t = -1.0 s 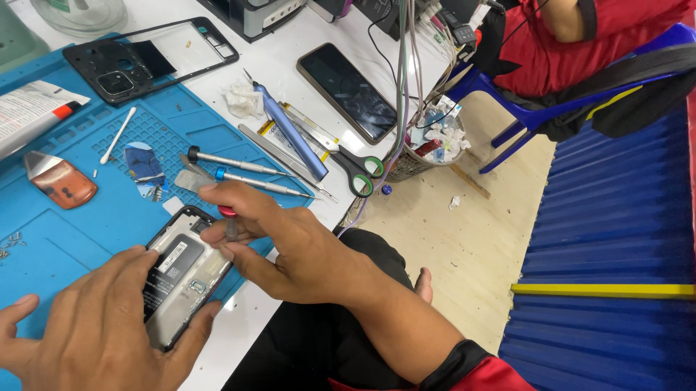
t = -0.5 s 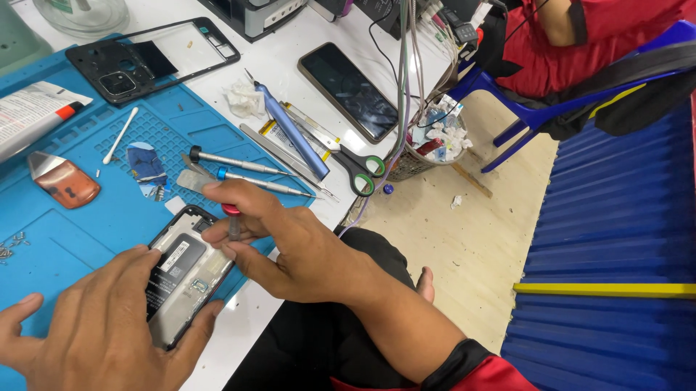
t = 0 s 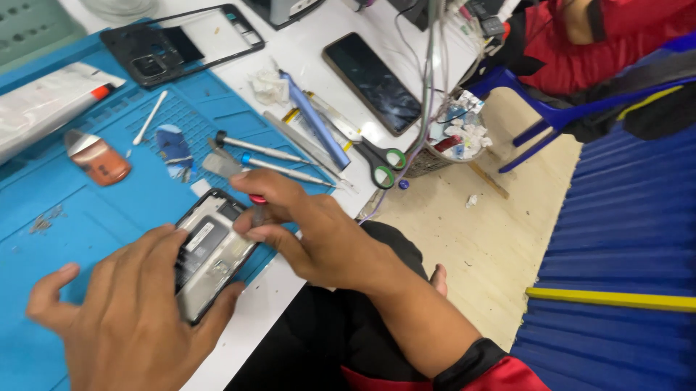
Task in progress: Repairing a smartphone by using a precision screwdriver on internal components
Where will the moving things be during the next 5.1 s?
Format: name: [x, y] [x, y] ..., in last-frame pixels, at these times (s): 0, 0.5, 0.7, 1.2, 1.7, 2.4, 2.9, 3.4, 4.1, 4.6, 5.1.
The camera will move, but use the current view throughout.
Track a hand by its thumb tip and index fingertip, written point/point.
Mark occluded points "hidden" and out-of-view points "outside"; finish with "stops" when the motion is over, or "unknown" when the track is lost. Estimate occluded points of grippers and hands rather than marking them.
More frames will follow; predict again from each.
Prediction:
gray precision screwdriver with red cap: [259, 213] [258, 220] [255, 225] [257, 219] [258, 219] [259, 216] [269, 212] [270, 212] [272, 213] stops
left hand: [235, 277]/[180, 239] outside/[70, 247] outside/[35, 263] outside/[56, 289] outside/[68, 287] outside/[72, 285] [111, 350]/[132, 358] [100, 345]/[109, 355] [93, 328]/[80, 352] [114, 316]/[77, 364] [212, 389]/[244, 374]
right hand: [256, 229]/[242, 183] [246, 237]/[250, 191] [246, 236]/[250, 194] [247, 231]/[255, 188] [247, 232]/[256, 187] [247, 232]/[256, 183] [257, 234]/[266, 181] [258, 235]/[266, 180] [258, 235]/[271, 182] [258, 234]/[270, 182] [265, 229]/[276, 174]

